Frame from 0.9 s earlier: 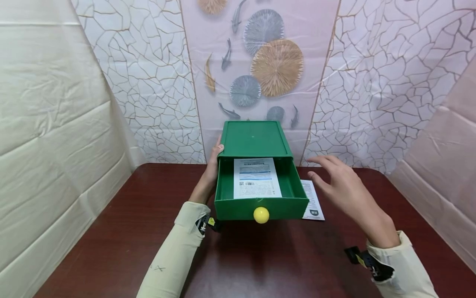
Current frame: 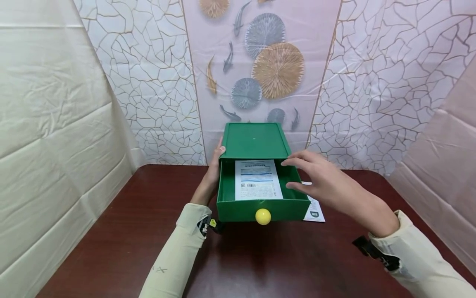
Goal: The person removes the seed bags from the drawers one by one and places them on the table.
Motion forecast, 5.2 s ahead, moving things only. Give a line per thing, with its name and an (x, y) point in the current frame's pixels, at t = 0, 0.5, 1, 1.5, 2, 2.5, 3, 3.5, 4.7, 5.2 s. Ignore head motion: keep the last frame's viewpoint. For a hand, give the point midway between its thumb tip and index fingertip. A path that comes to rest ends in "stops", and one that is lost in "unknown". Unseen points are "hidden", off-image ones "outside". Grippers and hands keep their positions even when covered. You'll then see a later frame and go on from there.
white seed packet with blue print: (257, 180) (257, 180) (257, 180) (257, 180) (250, 182) (249, 182) (249, 182) (251, 183) (245, 170) (243, 170)
right hand: (289, 177) (278, 180) (269, 185) (264, 189) (260, 189) (258, 190) (258, 193) (261, 191) (258, 172) (256, 170)

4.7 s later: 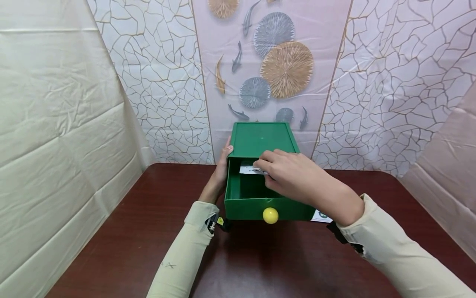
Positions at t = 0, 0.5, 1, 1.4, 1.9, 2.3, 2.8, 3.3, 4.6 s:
white seed packet with blue print: (253, 169) (251, 169) (251, 166) (256, 166) (262, 164) (269, 168) (282, 170) (295, 167) (312, 161)
right hand: (266, 171) (264, 169) (266, 168) (272, 166) (280, 163) (287, 170) (300, 174) (313, 173) (319, 172)

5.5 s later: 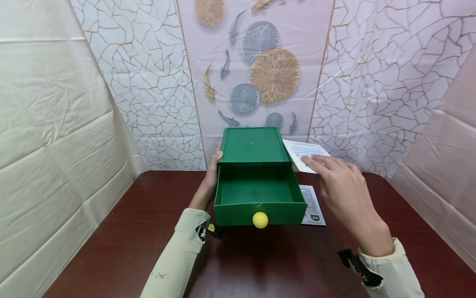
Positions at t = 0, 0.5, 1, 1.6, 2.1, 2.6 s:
white seed packet with blue print: (306, 155) (307, 155) (308, 159) (308, 165) (308, 174) (307, 185)
right hand: (316, 165) (316, 165) (317, 172) (312, 176) (310, 183) (309, 191)

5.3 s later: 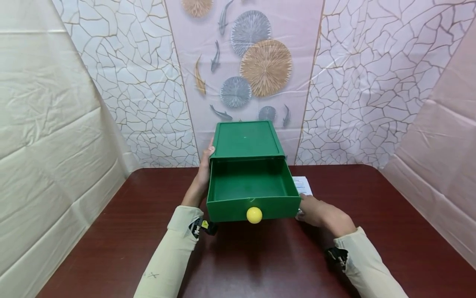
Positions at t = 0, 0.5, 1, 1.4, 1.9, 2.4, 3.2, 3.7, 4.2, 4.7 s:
white seed packet with blue print: (303, 190) (292, 193) stops
right hand: (296, 211) (296, 202) (299, 188) (299, 178) (299, 169) (291, 175) (263, 208) (256, 220) (257, 221) (256, 216)

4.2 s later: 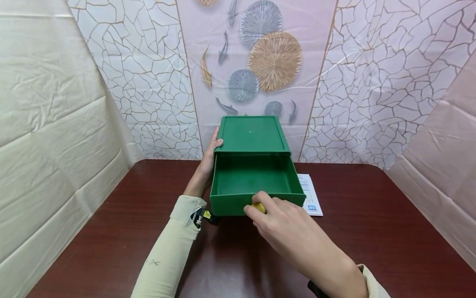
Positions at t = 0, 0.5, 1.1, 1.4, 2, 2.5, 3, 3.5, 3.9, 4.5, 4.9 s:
green drawer with yellow knob: (257, 187) (257, 186) (256, 183) (256, 180) (255, 174) (253, 171) (253, 168) (253, 165) stops
right hand: (260, 217) (260, 212) (258, 209) (258, 203) (258, 194) (252, 187) (251, 178) (249, 174) (250, 172) stops

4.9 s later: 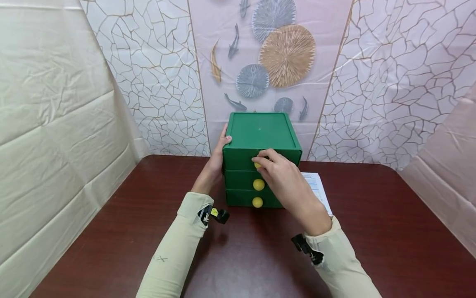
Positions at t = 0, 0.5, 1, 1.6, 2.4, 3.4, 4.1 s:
left hand: (234, 129) (234, 130) (234, 130) (234, 129) (234, 129) (225, 140) (237, 166)
right hand: (258, 166) (260, 167) (272, 157) (296, 137) (302, 140) (297, 141) (298, 141)

